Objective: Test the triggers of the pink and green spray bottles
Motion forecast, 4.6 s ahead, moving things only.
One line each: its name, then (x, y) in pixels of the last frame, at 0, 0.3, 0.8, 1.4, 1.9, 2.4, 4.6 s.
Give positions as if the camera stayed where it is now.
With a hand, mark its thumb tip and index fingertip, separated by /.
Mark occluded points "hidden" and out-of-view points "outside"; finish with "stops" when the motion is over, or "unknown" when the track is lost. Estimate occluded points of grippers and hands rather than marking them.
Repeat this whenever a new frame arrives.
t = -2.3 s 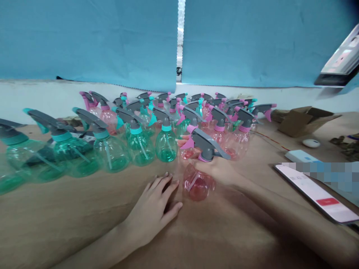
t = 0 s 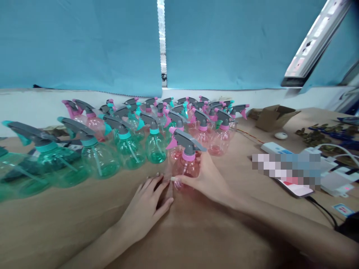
pink spray bottle: (186, 166) (188, 169) (250, 165) (247, 138) (240, 133) (241, 134) (230, 136)
green spray bottle: outside outside hidden hidden hidden hidden (31, 239)
left hand: (170, 199)/(169, 182) (170, 199)/(171, 184) (194, 196)/(196, 186) (226, 179)/(227, 169) (226, 178)/(227, 169) (219, 179)/(225, 170) (43, 266)/(19, 234)
right hand: (177, 180)/(189, 154) (180, 182)/(187, 161) (239, 176)/(240, 163) (242, 141)/(245, 130) (235, 136)/(238, 126) (240, 141)/(251, 126) outside

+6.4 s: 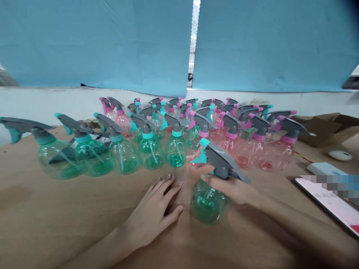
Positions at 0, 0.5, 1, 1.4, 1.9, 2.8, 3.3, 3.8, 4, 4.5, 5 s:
right hand: (204, 174)/(196, 173) (200, 175)/(192, 174) (197, 176)/(190, 167) (198, 175)/(190, 156) (199, 176)/(194, 172) (207, 180)/(201, 181) (201, 176)/(195, 174) (200, 177)/(192, 172) (200, 177)/(191, 163) (197, 176)/(193, 149) unknown

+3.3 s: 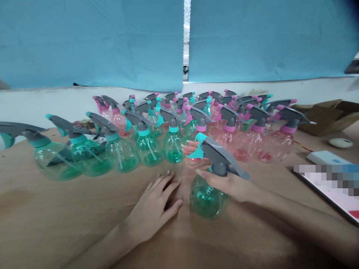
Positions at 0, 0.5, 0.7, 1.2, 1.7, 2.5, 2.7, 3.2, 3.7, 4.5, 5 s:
right hand: (198, 172)/(192, 170) (197, 172)/(189, 168) (197, 172)/(188, 159) (194, 171)/(189, 144) unknown

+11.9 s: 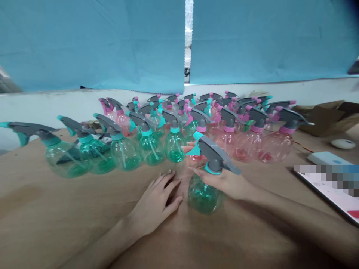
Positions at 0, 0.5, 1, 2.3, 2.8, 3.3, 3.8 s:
green spray bottle: (207, 185) (209, 185) (207, 185) (207, 185) (196, 186) (112, 207) outside
left hand: (180, 198)/(181, 179) (180, 197)/(181, 179) (180, 198)/(181, 179) (179, 197)/(181, 178) (183, 217)/(182, 182) (124, 232)/(113, 189) (1, 229)/outside
right hand: (198, 172)/(188, 161) (201, 174)/(190, 154) (199, 173)/(188, 152) (195, 172)/(188, 145) (184, 173)/(180, 146) (79, 202)/(91, 173) outside

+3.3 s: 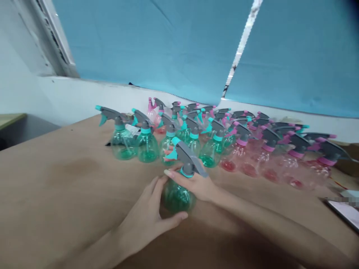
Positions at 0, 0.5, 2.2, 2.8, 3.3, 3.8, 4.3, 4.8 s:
green spray bottle: (180, 187) (84, 178) (94, 138) stops
green spray bottle: (123, 140) (123, 140) (119, 188) (202, 195) (240, 194) (240, 192) (249, 185) (249, 185)
left hand: (182, 211)/(175, 173) (93, 183)/(81, 166) (127, 208)/(117, 175) (209, 225)/(196, 176) (252, 227)/(237, 177) (231, 220)/(227, 179) (219, 202)/(221, 176) (216, 196)/(216, 175)
right hand: (167, 175)/(167, 155) (78, 184)/(90, 147) (88, 160)/(98, 153) (204, 192)/(202, 161) (239, 175)/(239, 160) (240, 173)/(235, 159) (243, 166)/(247, 164) (245, 167)/(244, 154)

